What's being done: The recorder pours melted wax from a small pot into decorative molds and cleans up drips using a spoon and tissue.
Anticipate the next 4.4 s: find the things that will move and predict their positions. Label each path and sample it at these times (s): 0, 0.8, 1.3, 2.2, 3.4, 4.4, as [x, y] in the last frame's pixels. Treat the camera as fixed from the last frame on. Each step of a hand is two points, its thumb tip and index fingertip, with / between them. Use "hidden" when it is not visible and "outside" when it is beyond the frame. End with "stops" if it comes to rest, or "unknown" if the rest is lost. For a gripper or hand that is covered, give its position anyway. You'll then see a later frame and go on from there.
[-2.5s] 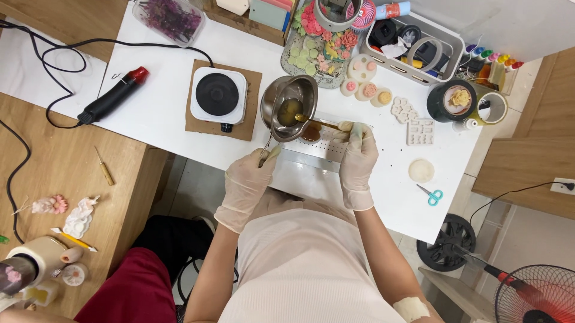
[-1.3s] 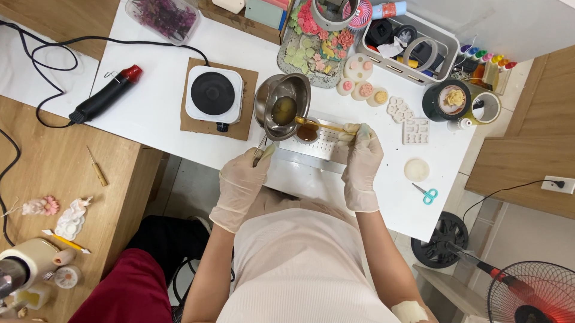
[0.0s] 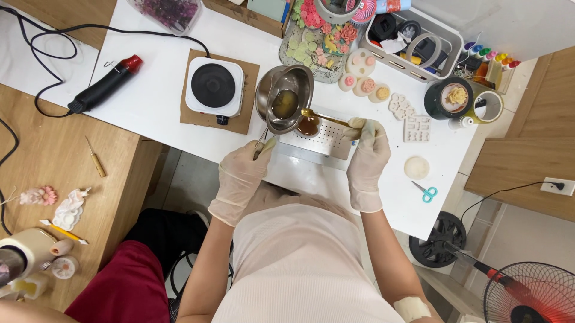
long gold spoon: [330, 119] [317, 118] [320, 116] [330, 129] [311, 115] [331, 131]
right hand: [369, 124]/[356, 124] [349, 117]/[335, 119] [360, 116]/[345, 118] [359, 142]/[355, 144] [346, 117]/[332, 119] [369, 133]/[357, 133]

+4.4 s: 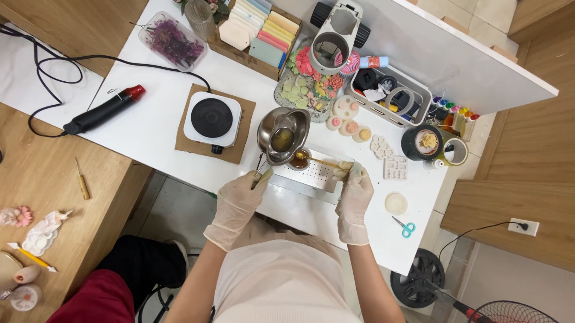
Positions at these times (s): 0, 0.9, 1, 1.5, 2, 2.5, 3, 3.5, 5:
long gold spoon: [322, 162] [321, 161] [323, 160] [312, 153] [310, 150] [311, 154] [320, 155] [327, 162] [313, 152]
left hand: [263, 182]/[259, 181] [266, 183]/[258, 182] [266, 182]/[258, 183] [272, 185]/[263, 191] [275, 185]/[268, 192] [277, 191]/[270, 192] [273, 183]/[267, 191] [267, 179]/[262, 187] [275, 184]/[265, 187]
right hand: [356, 166]/[344, 166] [350, 167]/[339, 167] [356, 165]/[343, 164] [343, 155]/[331, 155] [341, 153]/[329, 152] [342, 152]/[329, 154] [354, 156]/[341, 157] [355, 165]/[344, 166] [344, 152]/[331, 154]

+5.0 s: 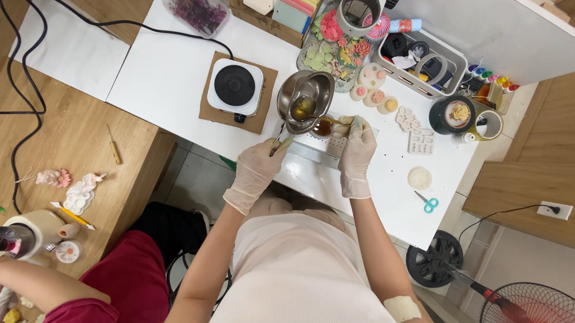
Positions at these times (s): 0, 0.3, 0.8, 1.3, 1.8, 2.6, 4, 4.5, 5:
long gold spoon: [325, 118] [329, 118] [341, 126] [342, 131] [347, 127] [328, 122] [338, 131] [332, 121] [330, 121]
left hand: [285, 149]/[275, 153] [281, 149]/[284, 145] [278, 150]/[277, 145] [285, 140]/[276, 152] [277, 149]/[281, 141] [284, 149]/[286, 146] [283, 144]/[276, 149] [288, 150]/[283, 151] [284, 149]/[292, 142]
right hand: [358, 119]/[343, 121] [361, 120]/[349, 121] [379, 131]/[366, 131] [363, 140]/[360, 140] [380, 133]/[369, 133] [360, 122]/[346, 124] [348, 142]/[351, 140] [367, 123]/[353, 124] [362, 123]/[349, 124]

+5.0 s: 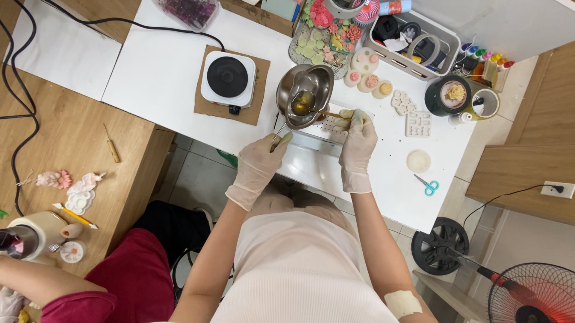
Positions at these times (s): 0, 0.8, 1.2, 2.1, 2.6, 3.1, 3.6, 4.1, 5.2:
small steel melting pot: [305, 95] [298, 91] [295, 85] [289, 85] [294, 88] [302, 92] [305, 94] [304, 93] [292, 85]
long gold spoon: [325, 113] [333, 113] [341, 121] [333, 121] [344, 109] [327, 111] [324, 111] [324, 110] [341, 120]
left hand: [279, 143]/[286, 135] [282, 140]/[275, 145] [280, 132]/[274, 141] [277, 135]/[269, 140] [273, 141]/[274, 136] [282, 143]/[275, 143] [286, 142]/[276, 144] [284, 143]/[276, 143] [270, 139]/[276, 131]
right hand: [357, 114]/[345, 115] [372, 115]/[358, 115] [377, 122]/[364, 123] [345, 130]/[347, 128] [385, 112]/[373, 112] [361, 110]/[348, 112] [357, 111]/[345, 112] [359, 109]/[346, 111] [365, 129]/[361, 129]

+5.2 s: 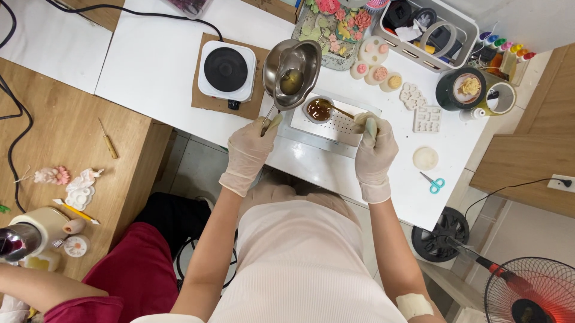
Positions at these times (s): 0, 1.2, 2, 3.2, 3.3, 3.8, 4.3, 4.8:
small steel melting pot: [292, 74] [303, 79] [301, 79] [293, 75] [293, 75] [294, 76] stops
long gold spoon: [343, 112] [323, 96] [334, 100] [335, 112] [335, 112] [338, 98] [320, 98] [320, 96]
left hand: [269, 131]/[275, 123] [278, 133]/[279, 129] [280, 133]/[275, 132] [280, 125]/[273, 136] [280, 126]/[272, 136] [274, 133]/[270, 133] [272, 133]/[271, 130] [272, 133]/[273, 127]
right hand: [368, 121]/[364, 121] [359, 97]/[344, 100] [374, 104]/[360, 104] [347, 122]/[349, 121] [347, 122]/[349, 120] [377, 103]/[364, 102] [354, 98]/[340, 100] [352, 94]/[338, 96]

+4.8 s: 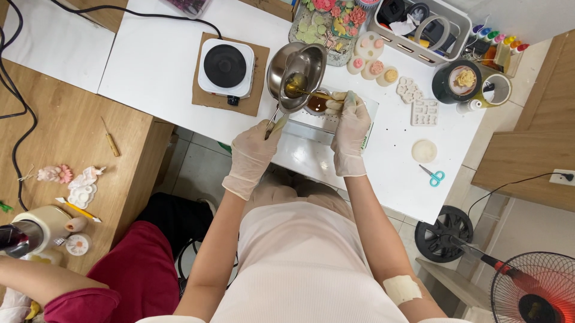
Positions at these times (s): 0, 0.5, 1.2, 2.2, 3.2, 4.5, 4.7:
small steel melting pot: [296, 77] [297, 77] [285, 73] [288, 75] [298, 77] [278, 73] [279, 73]
long gold spoon: [319, 95] [320, 94] [340, 103] [346, 102] [319, 97] [338, 102] [338, 103]
right hand: [352, 93]/[338, 96] [357, 96]/[344, 97] [376, 107]/[362, 108] [384, 104]/[370, 106] [354, 95]/[340, 97] [368, 107]/[356, 107] [362, 109]/[354, 107]

